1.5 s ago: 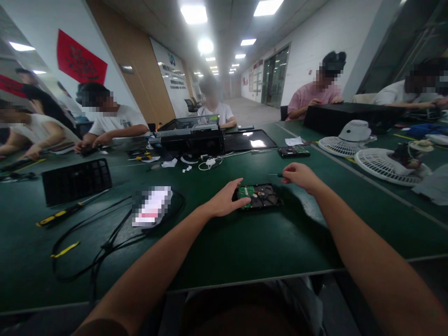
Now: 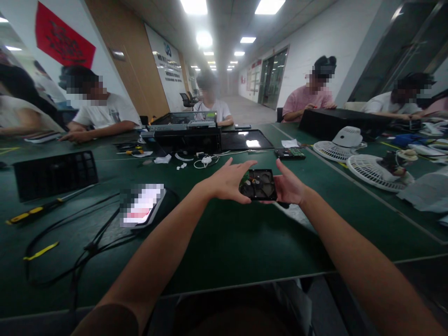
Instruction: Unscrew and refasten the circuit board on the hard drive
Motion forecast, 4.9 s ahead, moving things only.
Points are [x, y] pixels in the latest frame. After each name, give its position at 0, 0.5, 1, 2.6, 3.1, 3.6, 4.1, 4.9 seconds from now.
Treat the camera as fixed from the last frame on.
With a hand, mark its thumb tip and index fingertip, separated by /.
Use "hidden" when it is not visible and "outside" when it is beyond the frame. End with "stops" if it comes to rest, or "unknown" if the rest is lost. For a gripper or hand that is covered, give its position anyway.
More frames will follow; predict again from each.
black hard drive: [260, 185] [260, 186] [316, 168] hidden [285, 169] [261, 181] [257, 189] [244, 187]
green circuit board: [246, 182] [248, 182] [303, 158] [300, 169] stops
green-handled screwdriver: hidden hidden [281, 200] [251, 198] [246, 189] [237, 177] [254, 184] [298, 171]
left hand: [251, 201]/[259, 161] [247, 200]/[259, 161] [282, 221]/[282, 192] [263, 204]/[259, 194] [257, 191]/[253, 184] [243, 175]/[241, 171] [265, 193]/[255, 167] [242, 199]/[232, 169]
right hand: [276, 158]/[259, 181] [267, 167]/[250, 183] [329, 158]/[309, 157] unknown

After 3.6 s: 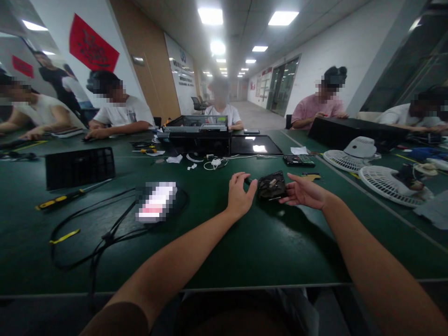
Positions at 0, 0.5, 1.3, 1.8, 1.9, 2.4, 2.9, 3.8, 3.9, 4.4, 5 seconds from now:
black hard drive: [272, 187] [269, 194] [254, 192] [251, 190] [251, 190] [251, 190] [251, 190] [247, 197] [247, 197] [247, 197] [251, 192]
green circuit board: [311, 176] [311, 176] [312, 176] [309, 178] [309, 178] [308, 176] [303, 172] [261, 174] [261, 174] [258, 180] [266, 177]
green-handled screwdriver: [247, 181] [264, 189] [307, 180] [305, 182] [308, 182] [313, 179] [312, 178] [274, 188] [271, 190] [277, 180] [283, 173]
left hand: [254, 179]/[251, 175] [275, 198]/[266, 173] [251, 203]/[241, 173] [248, 195]/[240, 175] [249, 196]/[240, 175] [248, 197]/[240, 176] [247, 200]/[240, 175] [263, 172]/[259, 180] [269, 172]/[265, 180] [263, 179]/[261, 177] [251, 205]/[249, 171]
right hand: [286, 177]/[280, 189] [276, 187]/[268, 184] [306, 182]/[308, 177] [302, 183]/[310, 184] [304, 183]/[311, 185] [307, 185]/[319, 174] [304, 181]/[308, 180] [270, 182]/[266, 178] [268, 184]/[263, 180] [264, 179]/[264, 176] [266, 177]/[271, 178]

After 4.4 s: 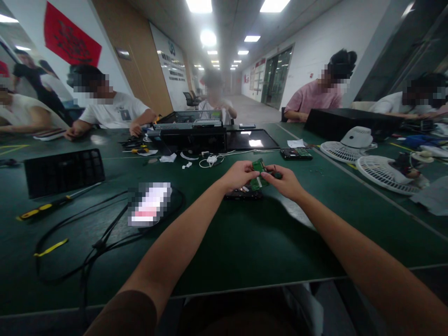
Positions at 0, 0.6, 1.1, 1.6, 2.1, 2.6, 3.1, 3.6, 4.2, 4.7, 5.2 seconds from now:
green circuit board: [256, 175] [264, 173] [255, 178] [250, 179] [248, 184] [247, 188] stops
green-handled screwdriver: [276, 175] [282, 167] [274, 172] [271, 173] [269, 175] [268, 177] [268, 177] [266, 177] stops
left hand: [261, 174]/[259, 173] [249, 202]/[246, 167] [237, 207]/[240, 170] [249, 180]/[249, 172] [246, 186]/[247, 181] [245, 189]/[246, 184] [245, 190]/[245, 185] [245, 190]/[245, 185] [244, 192]/[245, 185] [244, 192]/[246, 185] [248, 195]/[246, 195]
right hand: [262, 174]/[262, 172] [264, 172]/[269, 173] [257, 178]/[260, 175] [254, 178]/[254, 175] [253, 182]/[254, 180] [252, 184]/[254, 183] [252, 186]/[254, 179] [251, 187]/[252, 175] [250, 188]/[251, 177] stops

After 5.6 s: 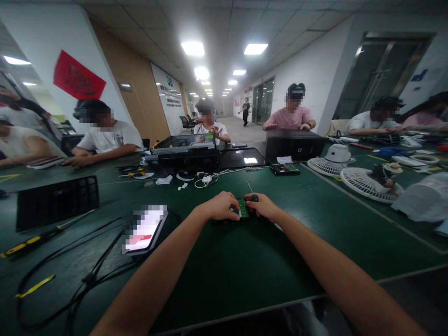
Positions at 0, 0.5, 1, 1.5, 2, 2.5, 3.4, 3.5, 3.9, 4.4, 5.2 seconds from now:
green-handled screwdriver: [254, 197] [254, 197] [252, 196] [291, 186] [300, 183] [291, 188] [305, 187] [305, 188] [301, 187] [303, 187] [305, 186]
right hand: [246, 203]/[243, 197] [243, 204]/[243, 197] [246, 198]/[244, 196] [292, 188]/[293, 186] [303, 188]/[302, 186] [295, 192]/[295, 191] [307, 195]/[304, 184] [307, 195]/[303, 186] [305, 194]/[301, 190] unknown

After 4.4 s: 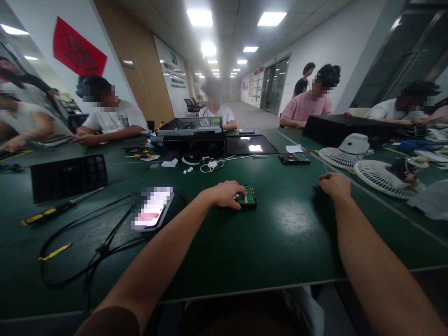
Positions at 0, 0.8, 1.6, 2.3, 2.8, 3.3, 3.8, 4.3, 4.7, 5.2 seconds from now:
black hard drive: [244, 201] [244, 200] [243, 201] [251, 208] stops
green circuit board: [248, 195] [247, 196] [247, 195] [255, 203] stops
green-handled screwdriver: [313, 177] [316, 177] [314, 180] [270, 184] [268, 186] [269, 185] [274, 177] [279, 171] [273, 173] [270, 173]
left hand: [240, 208]/[246, 194] [239, 209]/[246, 193] [238, 209]/[246, 190] [246, 216]/[257, 199] stops

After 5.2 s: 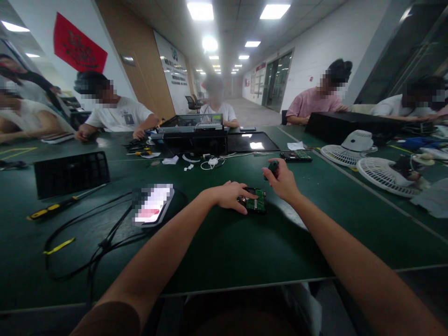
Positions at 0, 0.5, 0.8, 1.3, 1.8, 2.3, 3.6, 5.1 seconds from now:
right hand: [264, 168]/[269, 161] [265, 173]/[273, 154] [263, 172]/[271, 156] [264, 171]/[273, 155] [266, 169]/[274, 158] [264, 169]/[272, 157] stops

